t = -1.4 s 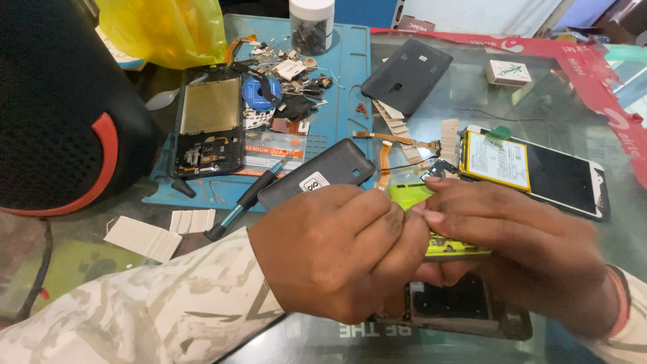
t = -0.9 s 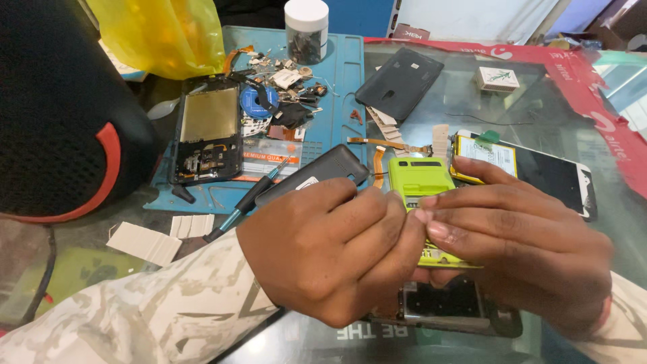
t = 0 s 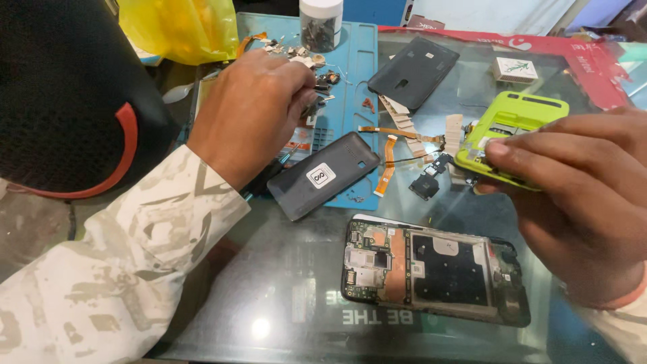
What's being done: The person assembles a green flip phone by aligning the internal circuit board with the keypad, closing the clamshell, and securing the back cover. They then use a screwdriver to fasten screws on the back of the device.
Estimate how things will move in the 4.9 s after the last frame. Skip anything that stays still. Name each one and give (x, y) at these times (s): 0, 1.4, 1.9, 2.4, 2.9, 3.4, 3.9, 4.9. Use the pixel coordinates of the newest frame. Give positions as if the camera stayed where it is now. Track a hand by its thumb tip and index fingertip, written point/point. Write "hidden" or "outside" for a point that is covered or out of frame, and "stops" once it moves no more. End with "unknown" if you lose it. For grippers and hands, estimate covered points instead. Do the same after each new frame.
lime green phone: (513, 142) (475, 158) (472, 163) (468, 164) (467, 163) (470, 159) (468, 166) (457, 176)
black and blue screwdriver: (271, 172) (338, 143) (366, 202) (368, 207) (372, 220) (367, 209) (378, 240) (359, 179)
left hand: (318, 89)/(307, 81) (360, 116)/(383, 56) (435, 224)/(441, 198) (429, 225)/(436, 193) (428, 222)/(435, 197) (422, 228)/(432, 204) (426, 232)/(434, 207) (411, 217)/(424, 206)
right hand: (497, 170)/(496, 151) (482, 200)/(482, 178) (486, 207)/(475, 178) (484, 207)/(470, 179) (482, 210)/(468, 178) (478, 209)/(466, 185) (483, 211)/(462, 184) (465, 210)/(456, 201)

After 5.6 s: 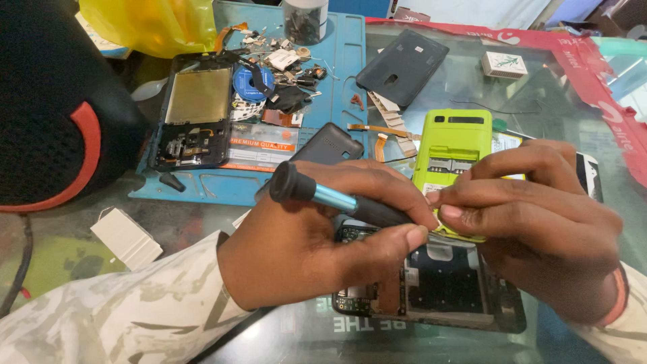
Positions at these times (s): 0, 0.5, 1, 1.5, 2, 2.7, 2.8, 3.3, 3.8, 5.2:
black and blue screwdriver: (352, 205) (346, 201) (346, 219) (359, 234) (347, 216) (381, 293) (375, 254) (353, 228) (371, 244) (359, 265)
left hand: (410, 242)/(422, 231) (402, 241)/(419, 234) (412, 251)/(426, 226) (418, 258)/(428, 237) (416, 251)/(426, 235) (431, 283)/(443, 249) (424, 273)/(434, 246) (413, 254)/(422, 236) (420, 276)/(432, 249) (416, 273)/(428, 246)
right hand: (452, 217)/(450, 212) (451, 216)/(455, 211) (470, 223)/(461, 201) (464, 224)/(457, 207) (455, 221)/(461, 209) (449, 217)/(446, 210) (448, 223)/(449, 216) (448, 226)/(454, 211) (444, 220)/(451, 218) (446, 223)/(455, 206)

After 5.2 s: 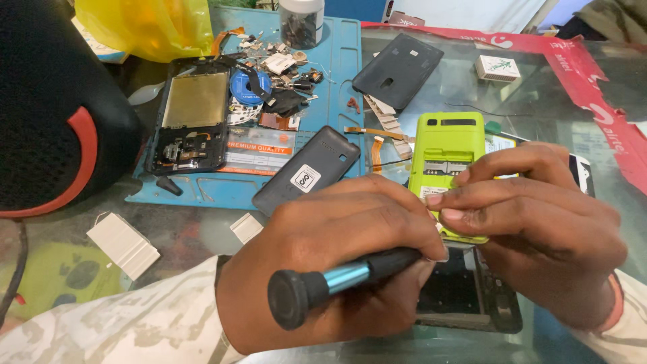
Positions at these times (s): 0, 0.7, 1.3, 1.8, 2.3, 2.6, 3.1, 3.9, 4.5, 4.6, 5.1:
lime green phone: (449, 177) (447, 179) (444, 183) (445, 193) (446, 193) (444, 191) (444, 186) (448, 195) (442, 194) (440, 199) (442, 210)
black and blue screwdriver: (361, 272) (376, 305) (346, 265) (401, 230) (409, 247) (403, 244) (400, 244) (296, 187) (268, 129) (250, 117) (240, 120)
left hand: (417, 279)/(431, 253) (420, 299)/(437, 257) (414, 275)/(436, 243) (409, 259)/(428, 227) (419, 262)/(440, 234) (407, 281)/(429, 245) (407, 279)/(429, 242) (362, 154)/(370, 166) (309, 105)/(309, 77) (302, 83)/(298, 51) (300, 84)/(270, 88)
right hand: (445, 227)/(456, 210) (449, 222)/(452, 212) (461, 224)/(455, 211) (465, 228)/(447, 208) (457, 229)/(440, 209) (455, 231)/(441, 214) (459, 227)/(452, 213) (462, 223)/(483, 214) (458, 230)/(457, 209) (458, 239)/(444, 214) (465, 257)/(448, 216)

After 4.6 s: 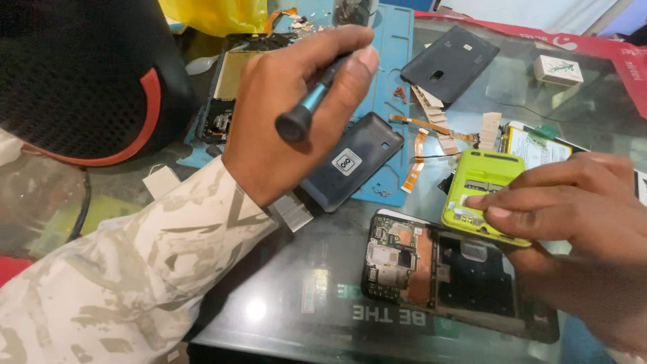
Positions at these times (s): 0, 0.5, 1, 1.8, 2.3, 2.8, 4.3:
lime green phone: (487, 197) (487, 210) (479, 208) (478, 192) (485, 186) (523, 213) (517, 166)
black and blue screwdriver: (316, 96) (307, 98) (323, 71) (347, 128) stops
small black pry tool: (213, 151) (213, 151) hidden hidden hidden (530, 164) hidden
left hand: (372, 66)/(368, 36) (368, 67)/(338, 70) (317, 94)/(294, 85) (215, 175)/(214, 150) (286, 151)/(282, 132) (524, 194)/(553, 143) (487, 225)/(494, 199)
right hand: (501, 241)/(491, 212) (507, 260)/(494, 215) (493, 251)/(487, 207) (489, 237)/(492, 219) (490, 216)/(509, 210) (500, 226)/(531, 208) (513, 217)/(524, 194)

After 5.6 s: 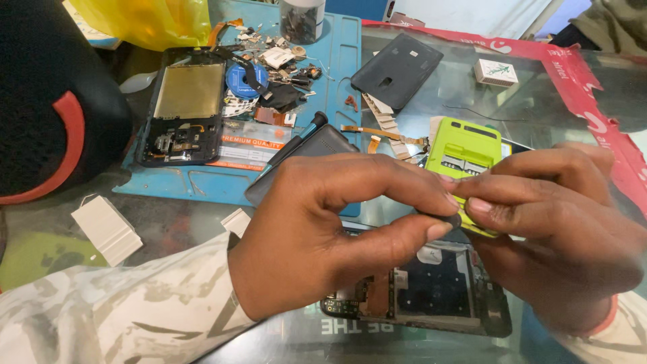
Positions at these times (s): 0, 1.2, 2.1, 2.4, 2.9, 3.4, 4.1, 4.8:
lime green phone: (462, 175) (442, 224) (456, 202) (461, 201) (452, 202) (455, 188) (455, 173) (438, 185)
small black pry tool: (451, 218) (410, 228) hidden hidden hidden hidden hidden (457, 220)
left hand: (425, 234)/(439, 212) (393, 230)/(413, 214) (385, 275)/(416, 225) (388, 270)/(415, 229) (406, 271)/(399, 253) (413, 274)/(409, 247) (462, 310)/(485, 262) (456, 235)/(426, 236)
right hand: (459, 213)/(475, 204) (435, 269)/(455, 247) (446, 246)/(445, 225) (443, 239)/(438, 223) (436, 240)/(436, 221) (442, 218)/(461, 222) (464, 208)/(520, 203) (453, 209)/(505, 198)

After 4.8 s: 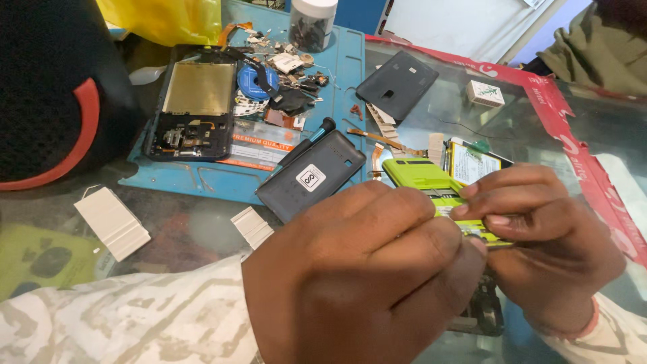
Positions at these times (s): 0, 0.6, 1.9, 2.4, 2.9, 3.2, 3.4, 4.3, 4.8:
lime green phone: (441, 201) (443, 205) (449, 217) (451, 218) (454, 220) (453, 218) (454, 218) (443, 217) (452, 217)
small black pry tool: (473, 239) hidden (442, 235) (446, 234) (451, 237) (456, 239) (460, 240) (450, 215) (458, 227)
left hand: (471, 253)/(442, 252) (466, 256)/(440, 246) (408, 270)/(441, 236) (416, 269)/(444, 236) (419, 266)/(452, 234) (417, 276)/(457, 240) (428, 276)/(463, 240) (433, 233)/(439, 209) (439, 247)/(449, 227)
right hand: (454, 225)/(506, 218) (455, 226)/(492, 223) (436, 256)/(474, 242) (436, 251)/(479, 240) (437, 247)/(487, 240) (443, 250)/(486, 239) (442, 246)/(490, 237) (454, 246)/(455, 227) (449, 238)/(465, 206)

